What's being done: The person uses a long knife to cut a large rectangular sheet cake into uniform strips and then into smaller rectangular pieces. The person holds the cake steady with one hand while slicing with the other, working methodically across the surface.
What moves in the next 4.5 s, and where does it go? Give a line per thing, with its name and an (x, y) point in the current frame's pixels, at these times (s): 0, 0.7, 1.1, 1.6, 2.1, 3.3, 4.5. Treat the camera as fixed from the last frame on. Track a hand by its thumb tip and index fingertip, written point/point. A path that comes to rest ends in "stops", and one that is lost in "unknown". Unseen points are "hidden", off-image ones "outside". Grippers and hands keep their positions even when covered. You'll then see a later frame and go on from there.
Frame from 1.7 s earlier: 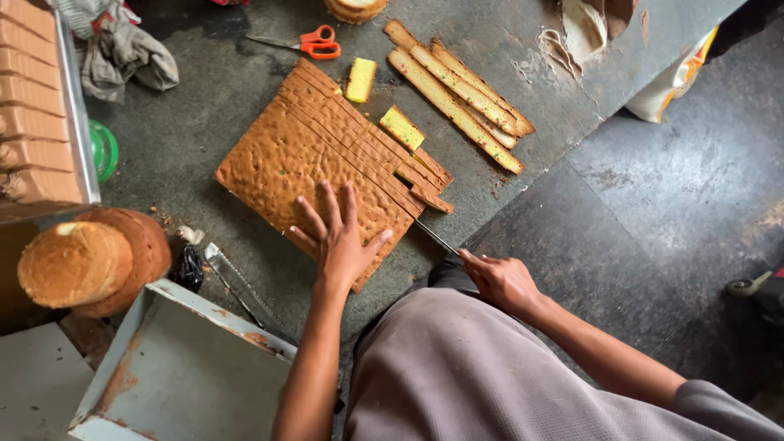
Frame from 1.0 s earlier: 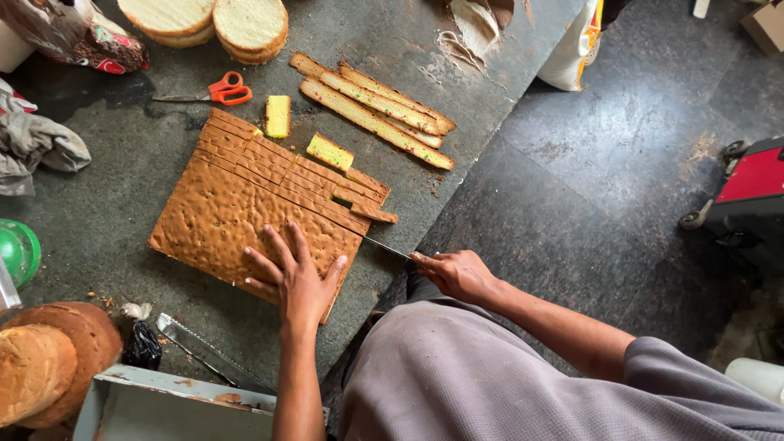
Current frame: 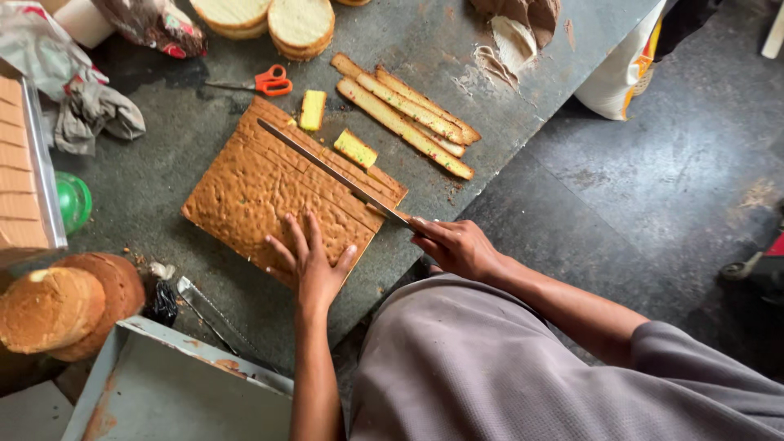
long knife with red and black handle: (347, 183) (401, 151) (355, 183) (361, 210) (371, 159) (335, 191) (338, 185)
left hand: (357, 251)/(310, 214) (371, 255)/(313, 222) (370, 250)/(317, 218) (368, 265)/(325, 229) (371, 260)/(323, 228) (337, 222)/(284, 176) (334, 225)/(275, 186)
right hand: (418, 247)/(410, 224) (450, 213)/(448, 192) (399, 244)/(399, 222) (403, 273)/(406, 248) (405, 214)/(406, 193) (388, 225)/(372, 202) (387, 224)/(377, 207)

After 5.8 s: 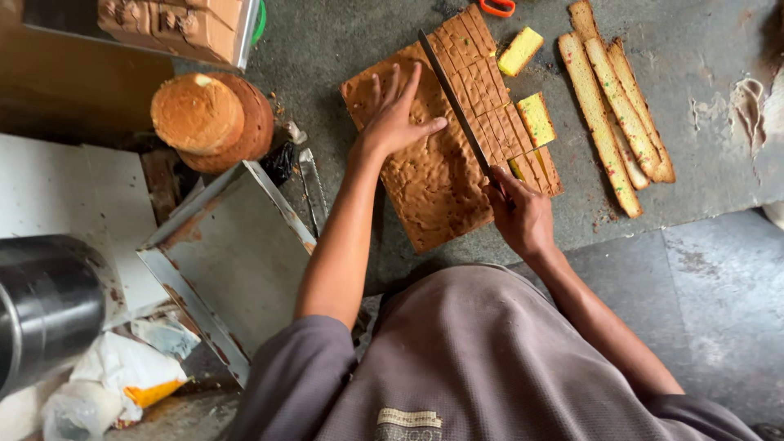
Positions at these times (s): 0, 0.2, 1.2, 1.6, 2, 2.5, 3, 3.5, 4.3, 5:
long knife with red and black handle: (463, 120) (456, 118) (449, 103) (452, 110) (450, 108) (452, 110) (471, 112) (576, 64) (523, 69) (513, 77)
left hand: (446, 129)/(416, 66) (448, 136)/(422, 73) (446, 144)/(425, 81) (443, 146)/(423, 78) (445, 143)/(422, 75) (441, 145)/(425, 76) (451, 130)/(422, 68) (488, 91)/outside (438, 130)/(411, 80) (437, 126)/(411, 77)
right hand: (489, 191)/(494, 166) (483, 188)/(485, 166) (485, 183)/(477, 153) (483, 181)/(480, 159) (479, 180)/(477, 155) (479, 179)/(479, 154) (490, 174)/(490, 152) (555, 171)/(576, 145) (518, 182)/(535, 150) (509, 182)/(525, 154)

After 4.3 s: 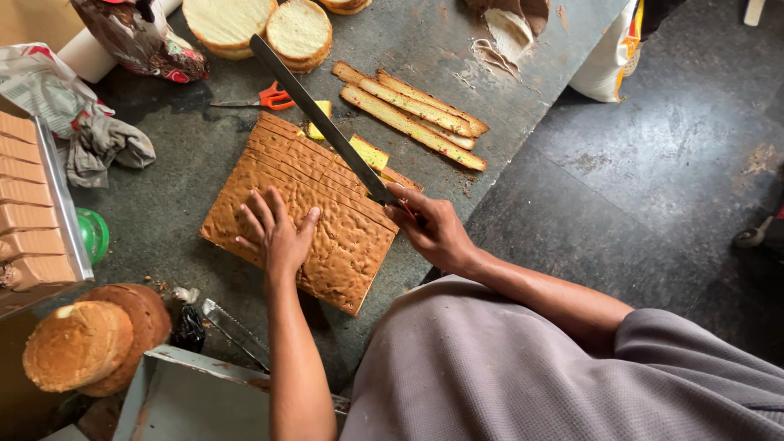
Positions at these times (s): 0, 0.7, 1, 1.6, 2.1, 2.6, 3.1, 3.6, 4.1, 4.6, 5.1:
long knife with red and black handle: (333, 135) (331, 144) (330, 148) (324, 158) (371, 117) (437, 105) (458, 110) (463, 109) (483, 69) (391, 81) (408, 106)
left hand: (316, 210)/(269, 185) (313, 207)/(268, 183) (314, 208)/(268, 182) (317, 207)/(272, 183) (316, 208)/(272, 185) (316, 207)/(272, 182) (318, 207)/(278, 182) stops
right hand: (392, 216)/(387, 184) (385, 220)/(383, 191) (386, 221)/(382, 193) (383, 225)/(378, 196) (405, 183)/(405, 159) (447, 150)/(444, 141) (457, 155)/(459, 141) (462, 154)/(465, 140) (487, 107)/(484, 92) (438, 159)/(437, 128) (447, 175)/(450, 149)

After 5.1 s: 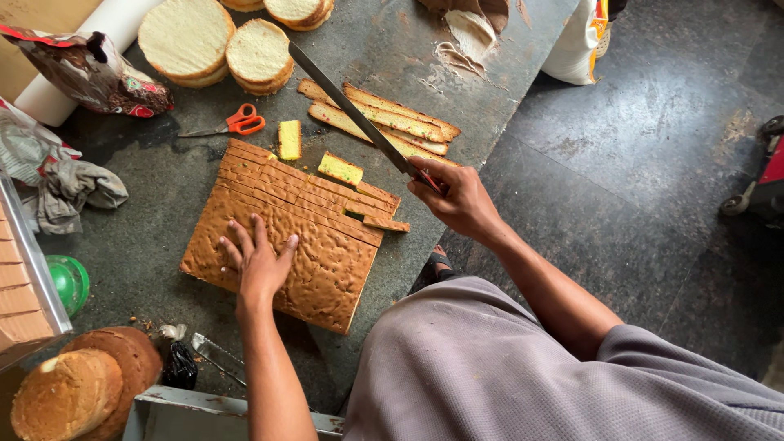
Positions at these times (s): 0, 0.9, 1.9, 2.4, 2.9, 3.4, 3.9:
long knife with red and black handle: (364, 124) (351, 135) (324, 161) (300, 210) (292, 216) (278, 211) (279, 224)
right hand: (412, 187)/(412, 160) (402, 196)/(402, 168) (369, 195)/(368, 173) (362, 242)/(353, 223) (347, 246)/(336, 229) (334, 239)/(320, 225) (335, 247)/(325, 236)

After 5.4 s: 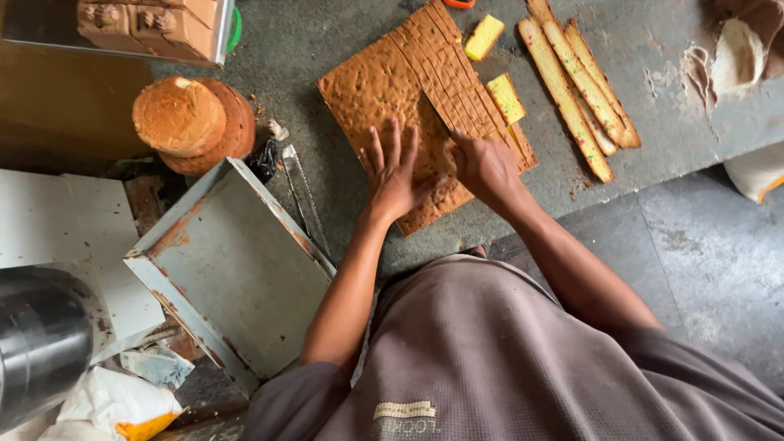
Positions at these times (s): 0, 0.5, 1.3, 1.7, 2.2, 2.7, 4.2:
long knife with red and black handle: (436, 110) (444, 122) (462, 150) (465, 164) (484, 211) (485, 215) (421, 78)
left hand: (444, 183)/(413, 126) (446, 183)/(414, 125) (448, 182)/(416, 128) (443, 179)/(410, 127) (442, 183)/(408, 129) (447, 188)/(413, 133) (424, 113)/(410, 62)
right hand: (460, 158)/(457, 151) (470, 173)/(465, 159) (487, 199)/(482, 181) (490, 210)/(483, 192) (500, 240)/(499, 222) (500, 247)/(498, 229) (446, 128)/(444, 110)

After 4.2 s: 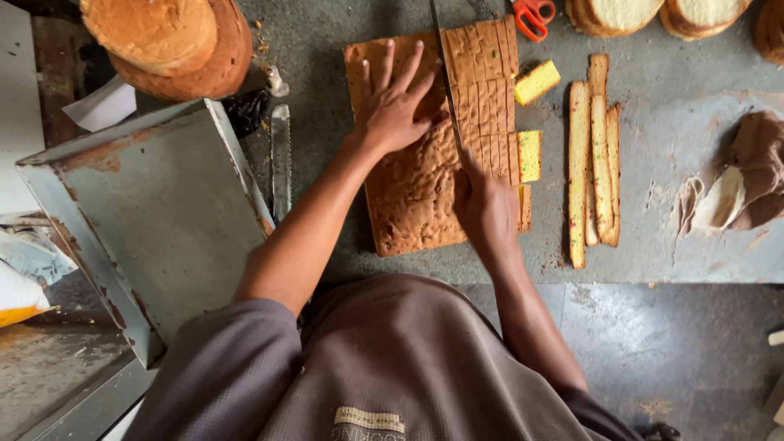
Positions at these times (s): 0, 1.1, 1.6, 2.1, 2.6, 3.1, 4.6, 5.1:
long knife with red and black handle: (451, 100) (441, 127) (437, 128) (448, 177) (456, 210) (449, 228) (463, 71) (451, 68)
left hand: (431, 126)/(436, 65) (420, 185)/(427, 112) (423, 177)/(423, 111) (428, 175)/(424, 112) (427, 172)/(421, 111) (426, 178)/(423, 115) (435, 59)/outside (436, 60)/(433, 5)
right hand: (457, 166)/(461, 143) (452, 180)/(449, 166) (452, 191)/(447, 170) (454, 221)/(453, 206) (456, 254)/(460, 232) (453, 259)/(455, 237) (471, 162)/(477, 140) (457, 148)/(462, 126)

